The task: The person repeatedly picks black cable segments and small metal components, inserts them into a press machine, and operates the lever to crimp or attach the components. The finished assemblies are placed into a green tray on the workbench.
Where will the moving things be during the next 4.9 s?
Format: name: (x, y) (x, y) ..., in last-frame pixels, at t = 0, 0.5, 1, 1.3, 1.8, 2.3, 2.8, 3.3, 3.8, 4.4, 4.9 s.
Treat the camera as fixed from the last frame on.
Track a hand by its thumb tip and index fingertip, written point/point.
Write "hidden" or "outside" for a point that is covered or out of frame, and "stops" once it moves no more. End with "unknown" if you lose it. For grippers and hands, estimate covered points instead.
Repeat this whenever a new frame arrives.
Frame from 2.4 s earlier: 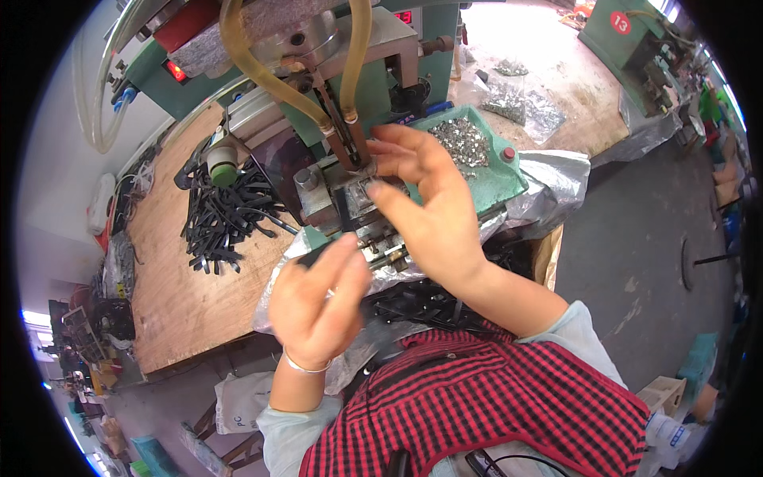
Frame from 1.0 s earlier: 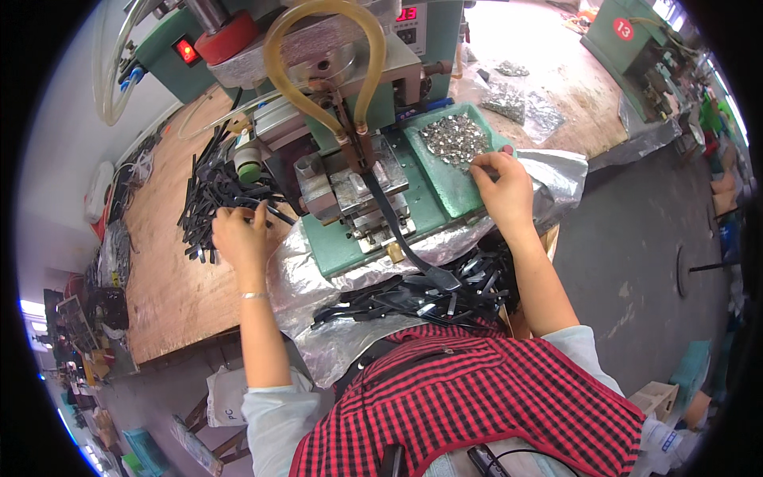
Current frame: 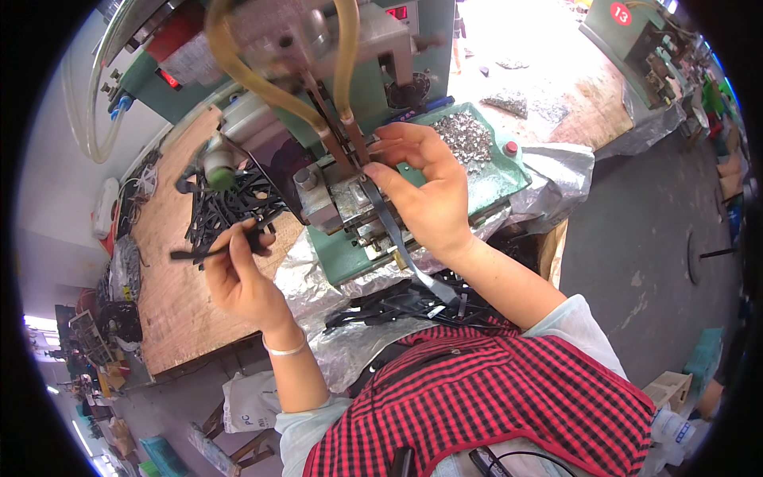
black plastic strip: (219, 249) (402, 254) (404, 251) (403, 244) (403, 244) (403, 244) (403, 244) hidden hidden hidden hidden
black plastic strip: hidden hidden hidden hidden hidden (267, 238) (288, 279) (405, 251) (411, 243) stops
left hand: (234, 236)/(240, 231) (403, 233)/(404, 229) (405, 252)/(402, 231) (281, 268)/(273, 260) (236, 210)/(227, 199) (261, 225)/(265, 220) (303, 265)/(293, 258) (404, 233)/(410, 229) (252, 192)/(237, 184) (264, 170)/(257, 157) (274, 213)/(275, 211)
right hand: (372, 172)/(380, 133) (464, 140)/(474, 99) (474, 170)/(478, 165) (494, 165)/(492, 157) (510, 176)/(511, 168) (405, 158)/(403, 147) (369, 199)/(379, 137) (495, 165)/(493, 148) (501, 172)/(504, 169) (505, 168)/(503, 161) (409, 163)/(404, 147)

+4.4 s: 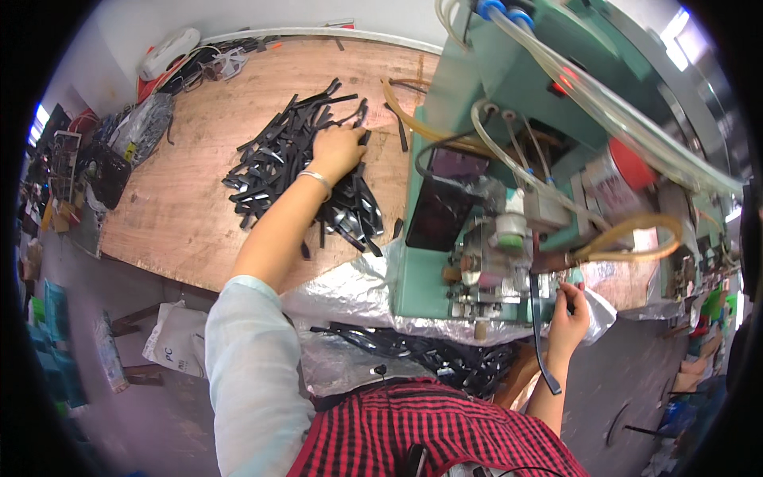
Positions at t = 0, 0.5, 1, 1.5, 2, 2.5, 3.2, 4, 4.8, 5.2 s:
black plastic strip: hidden hidden (484, 345) (538, 339) (539, 339) (539, 339) (539, 339) hidden hidden hidden
black plastic strip: hidden hidden hidden hidden hidden hidden (367, 241) (539, 342) stops
left hand: (365, 148)/(366, 131) (356, 198)/(357, 197) (460, 299)/(465, 301) (516, 321)/(524, 322) (390, 177)/(391, 169) (413, 110)/(391, 113) (354, 216)/(355, 219) (516, 323)/(528, 326) (342, 252)/(357, 238) (339, 224)/(345, 218)
right hand: (562, 294)/(563, 288) (539, 265)/(547, 253) (535, 293)/(562, 247) (558, 288)/(564, 275) (556, 294)/(558, 290) (559, 287)/(560, 281) (530, 260)/(542, 243) (568, 279)/(577, 264) (556, 283)/(558, 273) (567, 309)/(571, 304)

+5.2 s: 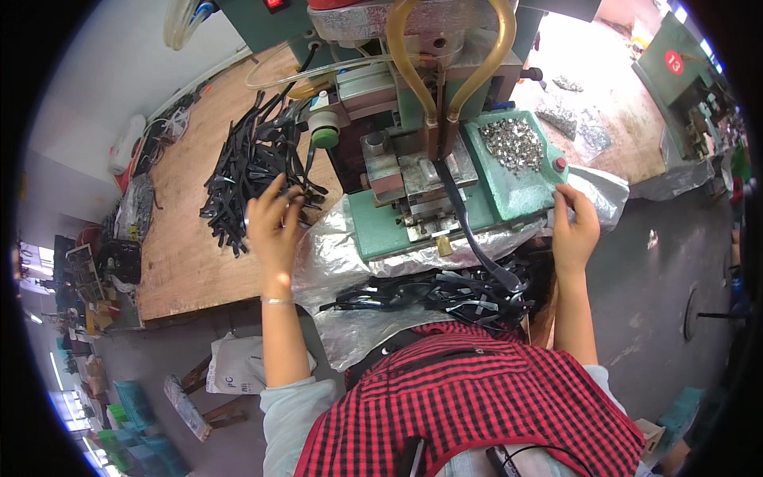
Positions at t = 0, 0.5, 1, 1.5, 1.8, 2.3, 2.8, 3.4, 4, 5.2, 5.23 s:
black plastic strip: hidden (280, 205) (433, 235) (467, 233) (466, 232) (466, 232) (466, 232) (466, 232) hidden hidden hidden
black plastic strip: hidden hidden hidden hidden hidden hidden (262, 175) (327, 214) (448, 232) (449, 239) (449, 239)
left hand: (288, 203)/(291, 196) (283, 199)/(288, 204) (433, 252)/(435, 244) (465, 234)/(470, 228) (416, 291)/(428, 282) (262, 184)/(267, 175) (258, 175)/(254, 159) (345, 214)/(337, 206) (465, 221)/(465, 219) (254, 185)/(255, 173) (255, 186)/(260, 175)
right hand: (559, 196)/(561, 189) (457, 154)/(460, 131) (452, 182)/(464, 118) (527, 180)/(529, 174) (524, 176)/(529, 174) (526, 173)/(527, 164) (523, 177)/(522, 165) (444, 165)/(460, 116) (518, 177)/(523, 174) (551, 201)/(553, 192) (542, 198)/(544, 188)

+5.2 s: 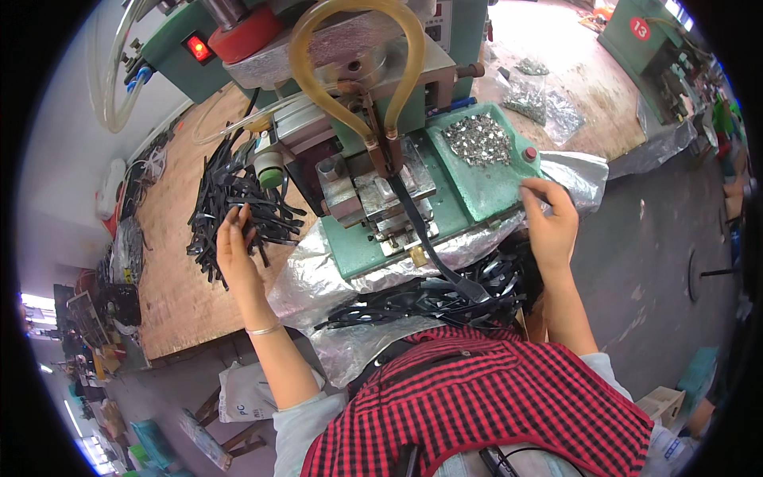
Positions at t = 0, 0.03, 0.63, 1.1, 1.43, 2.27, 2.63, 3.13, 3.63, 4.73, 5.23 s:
black plastic strip: (242, 221) (243, 217) (245, 243) (432, 246) (429, 248) (428, 242) (428, 242) (428, 242) hidden hidden hidden
black plastic strip: hidden hidden hidden hidden hidden hidden hidden (322, 256) (427, 237) (422, 242) (422, 242)
black plastic strip: hidden hidden hidden hidden hidden hidden hidden hidden hidden (290, 207) (274, 225)
left hand: (233, 217)/(233, 205) (234, 219)/(238, 206) (269, 226)/(263, 219) (432, 225)/(430, 225) (422, 232)/(430, 221) (267, 219)/(268, 206) (272, 202)/(267, 191) (345, 258)/(322, 239) (446, 246)/(440, 239) (290, 205)/(286, 200) (275, 218)/(272, 221)
right hand: (525, 193)/(527, 183) (515, 191)/(516, 181) (392, 169)/(405, 121) (515, 142)/(518, 119) (491, 167)/(494, 164) (531, 188)/(531, 180) (467, 169)/(459, 157) (395, 168)/(410, 119) (512, 148)/(513, 122) (523, 184)/(524, 175) (440, 162)/(437, 150)

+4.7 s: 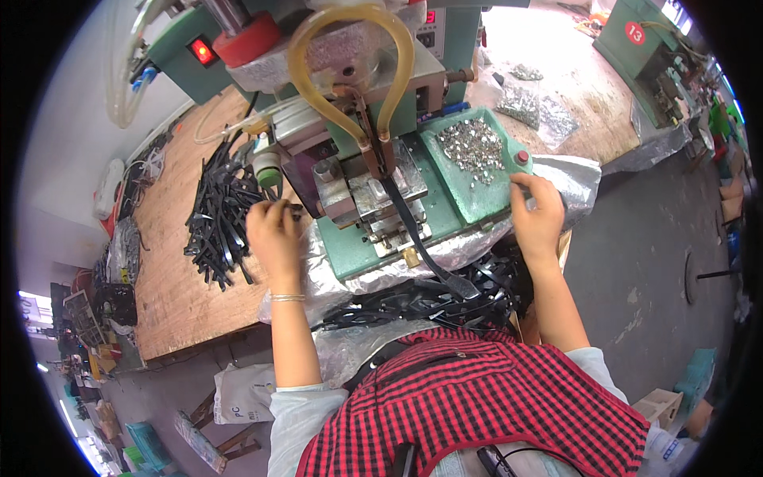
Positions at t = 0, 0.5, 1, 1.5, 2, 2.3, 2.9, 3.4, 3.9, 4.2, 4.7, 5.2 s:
black plastic strip: (286, 210) (270, 227) (311, 269) (421, 240) (421, 244) (421, 244) (421, 244) (421, 244) hidden hidden hidden hidden
black plastic strip: hidden hidden hidden hidden hidden hidden (240, 215) (249, 229) (422, 246) stops
left hand: (286, 208)/(282, 203) (271, 220)/(268, 224) (323, 259)/(308, 250) (433, 249)/(431, 241) (351, 310)/(360, 301) (262, 233)/(257, 215) (233, 217)/(235, 197) (256, 219)/(252, 220) (420, 224)/(423, 222) (418, 224)/(417, 220) (234, 253)/(229, 244) (247, 212)/(238, 207)
right hand: (515, 187)/(516, 178) (432, 165)/(430, 154) (390, 175)/(402, 131) (501, 165)/(506, 146) (488, 186)/(493, 179) (484, 166)/(482, 155) (504, 192)/(500, 181) (396, 169)/(405, 129) (499, 138)/(514, 105) (485, 186)/(487, 178) (486, 164)/(485, 155) (539, 200)/(540, 193)

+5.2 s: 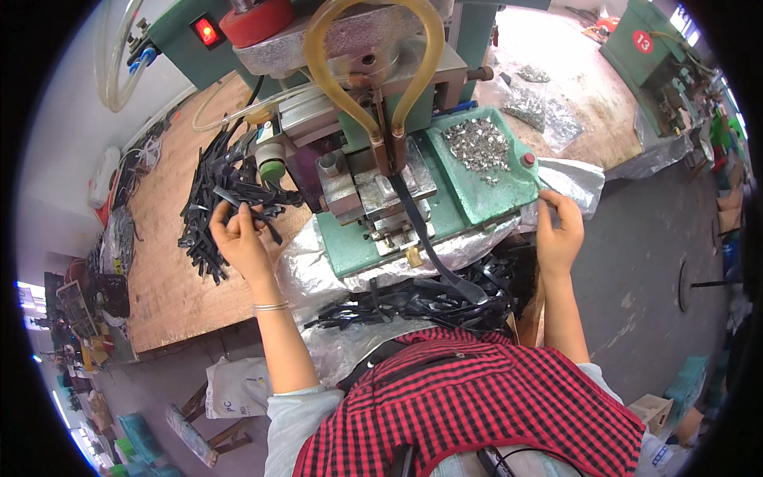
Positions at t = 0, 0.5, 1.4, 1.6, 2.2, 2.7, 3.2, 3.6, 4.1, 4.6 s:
black plastic strip: (244, 209) (266, 219) (426, 247) (422, 249) (424, 245) (424, 245) (424, 245) hidden hidden hidden
black plastic strip: hidden hidden hidden hidden hidden (250, 248) (269, 218) (388, 254) (413, 244) (427, 245)
left hand: (244, 207)/(234, 201) (254, 210)/(269, 213) (435, 242)/(430, 244) (426, 239)/(426, 237) (200, 209)/(191, 203) (245, 228)/(243, 240) (266, 210)/(270, 217) (411, 257)/(403, 250) (425, 239)/(428, 235) (201, 274)/(194, 265)
right hand: (541, 202)/(542, 195) (404, 166)/(407, 140) (513, 164)/(519, 139) (487, 180)/(491, 172) (488, 163)/(489, 155) (538, 203)/(539, 195) (403, 167)/(417, 127) (402, 199)/(409, 120) (498, 188)/(504, 180) (500, 175)/(501, 169)

